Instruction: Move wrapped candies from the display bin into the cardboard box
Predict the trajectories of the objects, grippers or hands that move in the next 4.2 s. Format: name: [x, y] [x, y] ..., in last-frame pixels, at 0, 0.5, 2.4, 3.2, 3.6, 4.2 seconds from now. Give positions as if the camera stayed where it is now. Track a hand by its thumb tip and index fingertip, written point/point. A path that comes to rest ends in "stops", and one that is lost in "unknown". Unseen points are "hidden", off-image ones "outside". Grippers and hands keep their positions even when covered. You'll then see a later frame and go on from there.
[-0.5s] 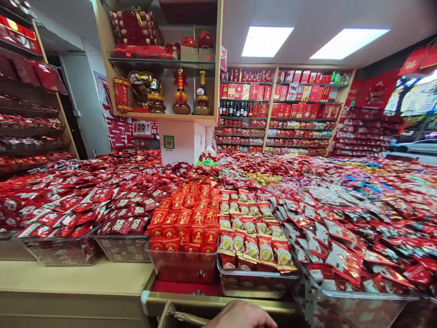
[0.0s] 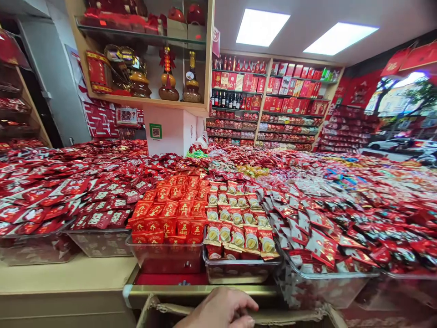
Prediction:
red and gold wrapped candy: hidden [250, 275] [223, 268] [192, 240] [195, 239] [214, 237]
red and gold wrapped candy: hidden [265, 306] [268, 326] [215, 238] [216, 235] [245, 245]
left hand: [254, 327]/[260, 312] [259, 289]/[263, 285] [209, 271]/[223, 264] [202, 243]/[202, 237] [207, 243]/[202, 238] [219, 256]/[223, 245]

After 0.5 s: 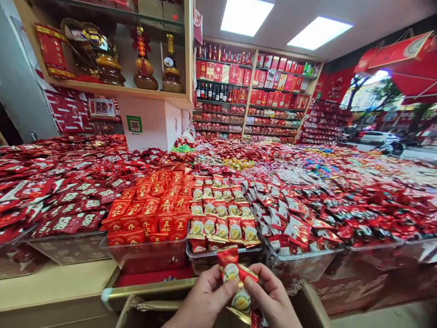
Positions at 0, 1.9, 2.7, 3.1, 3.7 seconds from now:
red and gold wrapped candy: [230, 265] [204, 262] [171, 238] [174, 236] [194, 232]
red and gold wrapped candy: [244, 292] [248, 309] [197, 233] [198, 230] [225, 237]
left hand: [237, 278]/[242, 274] [190, 266]/[204, 257] [181, 239]/[181, 233] [185, 240]/[182, 234] [199, 251]/[203, 239]
right hand: [248, 279]/[247, 280] [248, 301]/[248, 303] [203, 240]/[200, 242] [199, 246]/[197, 239] [227, 230]/[225, 231]

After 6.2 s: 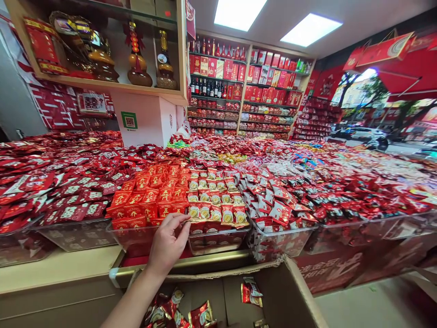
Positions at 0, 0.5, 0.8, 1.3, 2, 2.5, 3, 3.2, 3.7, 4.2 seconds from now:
red and gold wrapped candy: hidden hidden [228, 273] [228, 266] [236, 214] [228, 213] [236, 214] [237, 215] [236, 210] [237, 211]
left hand: [189, 224]/[192, 218] [191, 226]/[194, 221] [225, 260]/[230, 246] [225, 262]/[224, 253] [208, 222]/[212, 216] [204, 222]/[209, 219] [205, 224]/[209, 219] stops

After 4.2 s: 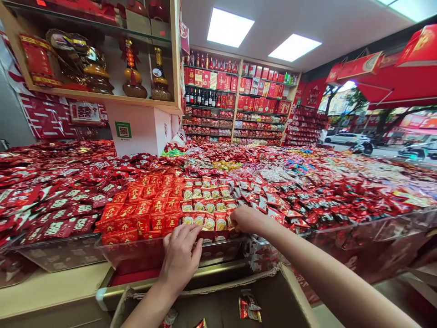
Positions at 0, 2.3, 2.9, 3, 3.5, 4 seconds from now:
red and gold wrapped candy: hidden hidden [232, 278] [233, 281] [235, 224] [232, 221]
left hand: [199, 238]/[204, 227] [209, 247]/[204, 268] [237, 293]/[229, 256] [236, 299]/[232, 261] [221, 232]/[224, 230] [218, 229]/[223, 233]
right hand: [240, 225]/[236, 227] [207, 324]/[214, 322] [231, 282]/[233, 275] [230, 290]/[232, 280] [243, 231]/[240, 235] [239, 226]/[238, 231]

